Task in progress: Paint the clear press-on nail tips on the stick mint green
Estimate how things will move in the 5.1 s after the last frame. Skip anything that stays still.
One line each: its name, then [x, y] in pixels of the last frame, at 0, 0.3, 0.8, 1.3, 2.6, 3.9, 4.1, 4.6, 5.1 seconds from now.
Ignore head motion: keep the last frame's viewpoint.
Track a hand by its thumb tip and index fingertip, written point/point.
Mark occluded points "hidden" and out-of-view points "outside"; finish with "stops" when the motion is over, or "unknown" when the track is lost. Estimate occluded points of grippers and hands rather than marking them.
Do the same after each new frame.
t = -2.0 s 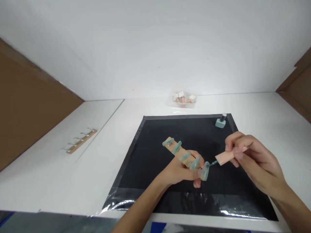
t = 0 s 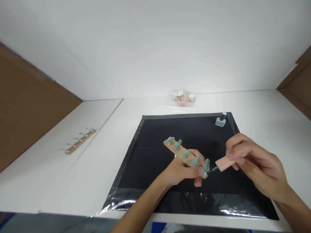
wooden stick with mint green nail tips: [186, 157] [187, 156] [186, 154] [185, 154] [185, 156] [189, 159] [190, 158] [189, 160] [192, 161]
nail polish brush with long pink handle: [227, 162] [228, 149] [228, 156] [225, 151] [228, 147] [224, 160] [230, 157] [227, 149] [229, 159]
left hand: [204, 173]/[200, 167] [201, 170]/[200, 167] [203, 167]/[198, 164] [207, 170]/[197, 164] [204, 166]/[201, 163] [214, 180]/[203, 168] [213, 178]/[203, 168] [210, 178]/[202, 172] [214, 186]/[205, 173]
right hand: [233, 155]/[229, 164] [236, 145]/[227, 148] [225, 156]/[221, 162] [225, 155]/[221, 161] [236, 143]/[229, 147] [224, 159]/[221, 158] [227, 157]/[223, 156] [225, 147]/[224, 149] [227, 152]/[225, 155]

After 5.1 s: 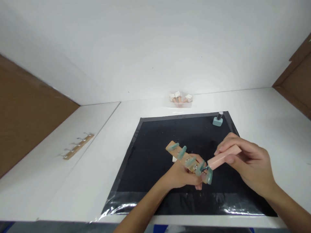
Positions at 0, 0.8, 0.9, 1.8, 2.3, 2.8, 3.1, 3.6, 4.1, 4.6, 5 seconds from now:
wooden stick with mint green nail tips: [188, 162] [190, 163] [191, 163] [189, 161] [188, 162] [188, 162] [189, 163] [187, 164] [191, 163] [195, 164] [195, 167]
nail polish brush with long pink handle: [222, 158] [226, 149] [222, 159] [223, 161] [219, 163] [232, 142] [227, 139] [217, 154] [218, 154] [220, 155] [220, 156]
left hand: [210, 185]/[202, 172] [206, 190]/[204, 174] [206, 189]/[204, 174] [205, 186]/[202, 172] [206, 186]/[203, 173] [214, 183]/[203, 173] [212, 180]/[203, 175] [207, 184]/[202, 178] [208, 184]/[204, 176] [207, 180]/[206, 178] [207, 183]/[209, 181]
right hand: [220, 151]/[219, 154] [220, 143]/[222, 152] [217, 154]/[218, 158] [221, 159]/[219, 159] [218, 160]/[216, 161] [234, 134]/[230, 139] [218, 140]/[213, 144] [206, 165]/[202, 164] [209, 165]/[208, 167] [206, 167]/[209, 167] [207, 174]/[210, 171]

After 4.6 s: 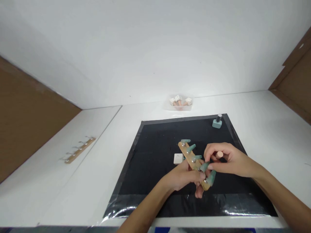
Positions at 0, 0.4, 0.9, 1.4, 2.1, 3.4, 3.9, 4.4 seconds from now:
nail polish brush with long pink handle: [219, 155] [219, 156] [231, 137] [230, 139] [227, 145] [221, 150] [224, 154] [224, 157]
left hand: [207, 178]/[206, 177] [208, 181]/[209, 180] [207, 174]/[207, 176] [205, 168]/[197, 163] [205, 159]/[200, 161] [207, 173]/[202, 167] [208, 170]/[202, 167] [204, 165]/[201, 165]
right hand: [207, 167]/[209, 167] [207, 173]/[210, 171] [218, 136]/[211, 134] [230, 121]/[226, 130] [222, 147]/[223, 147] [213, 150]/[219, 156] [215, 151]/[220, 157] [220, 156]/[221, 157]

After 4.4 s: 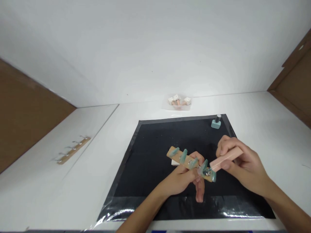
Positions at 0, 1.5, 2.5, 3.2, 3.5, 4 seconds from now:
nail polish brush with long pink handle: [225, 160] [228, 153] [228, 160] [227, 159] [233, 151] [233, 156]
left hand: [203, 167]/[200, 167] [203, 165]/[201, 167] [201, 167]/[200, 169] [201, 168]/[199, 170] [201, 170]/[199, 171] [205, 172]/[200, 174]
right hand: [220, 159]/[222, 160] [218, 153]/[225, 158] [220, 161]/[224, 161] [219, 158]/[223, 160] [224, 149]/[230, 152] [222, 152]/[230, 156]

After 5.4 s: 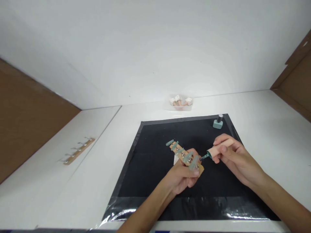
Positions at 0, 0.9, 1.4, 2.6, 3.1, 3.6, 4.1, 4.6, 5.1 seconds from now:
nail polish brush with long pink handle: [218, 149] [206, 159] [204, 160] [227, 161] [223, 168] [228, 161] [222, 169] [229, 166] [227, 163]
left hand: [200, 175]/[192, 162] [197, 171]/[187, 164] [197, 173]/[190, 163] [199, 180]/[193, 171] [203, 183]/[193, 173] [204, 180]/[194, 171] [206, 180]/[198, 170] stops
right hand: [220, 145]/[215, 146] [205, 162]/[200, 161] [208, 162]/[200, 168] [224, 156]/[219, 161] [217, 160]/[217, 168] [218, 156]/[220, 165] [217, 162]/[217, 171] [220, 156]/[222, 170] [220, 156]/[219, 168]

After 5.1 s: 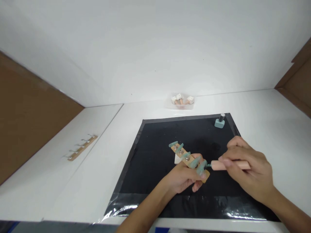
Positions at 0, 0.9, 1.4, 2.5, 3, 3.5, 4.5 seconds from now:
wooden stick with mint green nail tips: [190, 161] [190, 163] [190, 165] [191, 169] [194, 169] [192, 162] outside
nail polish brush with long pink handle: [228, 165] [230, 162] [228, 172] [230, 165] [223, 168] [229, 138] outside
left hand: [206, 180]/[196, 170] [207, 184]/[197, 173] [209, 185]/[199, 173] [213, 192]/[205, 176] [219, 193]/[207, 178] [218, 173]/[209, 161] outside
right hand: [221, 157]/[220, 169] [224, 153]/[226, 166] [220, 160]/[222, 173] [223, 159]/[221, 167] [217, 163]/[216, 168] [224, 140]/[215, 133] outside

